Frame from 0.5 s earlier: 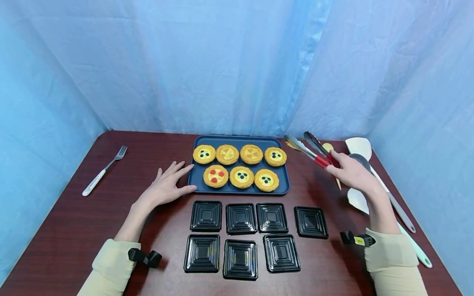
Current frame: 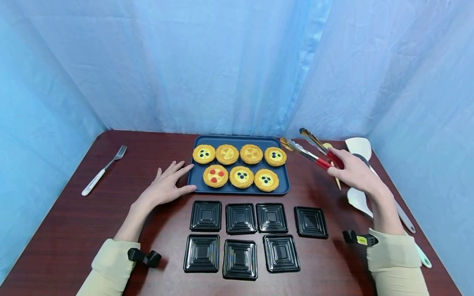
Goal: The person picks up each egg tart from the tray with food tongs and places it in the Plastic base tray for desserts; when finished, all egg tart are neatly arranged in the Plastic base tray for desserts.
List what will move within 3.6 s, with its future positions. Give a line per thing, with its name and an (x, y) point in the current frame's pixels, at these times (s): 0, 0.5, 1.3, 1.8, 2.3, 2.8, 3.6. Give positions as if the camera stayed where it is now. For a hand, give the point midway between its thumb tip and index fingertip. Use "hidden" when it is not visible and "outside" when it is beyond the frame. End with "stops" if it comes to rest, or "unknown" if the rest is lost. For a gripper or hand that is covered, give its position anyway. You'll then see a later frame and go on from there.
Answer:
red-handled metal tongs: (319, 154) (315, 160) (311, 166) (310, 166) (310, 166) (310, 166) (290, 167)
blueberry egg tart: (276, 156) (276, 156) (276, 156) (276, 156) (276, 156) (275, 156) (249, 158)
right hand: (330, 158) (324, 163) (318, 169) (316, 169) (316, 169) (316, 169) (299, 170)

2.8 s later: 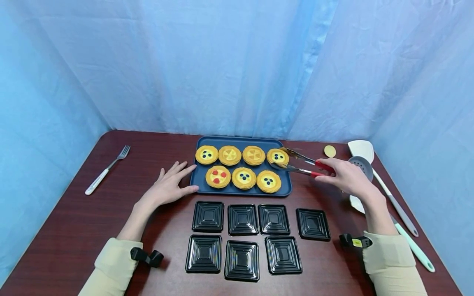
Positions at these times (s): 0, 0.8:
red-handled metal tongs: (313, 168) (293, 168)
blueberry egg tart: (278, 158) (252, 159)
right hand: (319, 171) (301, 172)

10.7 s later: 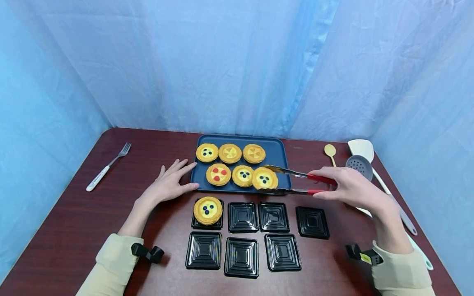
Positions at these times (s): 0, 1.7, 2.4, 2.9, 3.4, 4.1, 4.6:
red-handled metal tongs: (306, 183) (282, 206) (296, 180) (289, 176) (286, 178) stops
blueberry egg tart: (264, 179) (243, 213) stops
right hand: (313, 187) (291, 205) (303, 184) (295, 178) (291, 180) stops

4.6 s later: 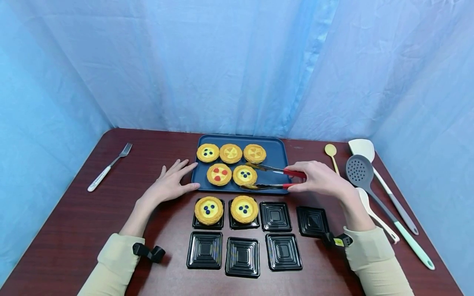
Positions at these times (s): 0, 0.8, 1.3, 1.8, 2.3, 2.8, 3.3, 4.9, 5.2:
red-handled metal tongs: (284, 178) (283, 178) (283, 178) (283, 178) (295, 179) (325, 198) (323, 206) stops
blueberry egg tart: (245, 176) (245, 176) (245, 176) (245, 176) (255, 174) (280, 195) (278, 206) (277, 210) (276, 210)
right hand: (289, 181) (288, 181) (289, 180) (288, 180) (301, 181) (332, 200) (329, 207) stops

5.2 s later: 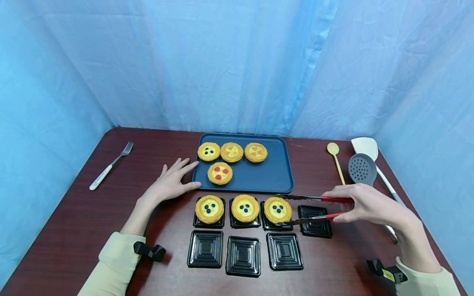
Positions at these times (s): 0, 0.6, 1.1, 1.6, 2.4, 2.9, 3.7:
red-handled metal tongs: (322, 208) (327, 204) (300, 162) (291, 159) (289, 160) (289, 160) hidden
right hand: (328, 209) (333, 204) (307, 165) (296, 161) stops

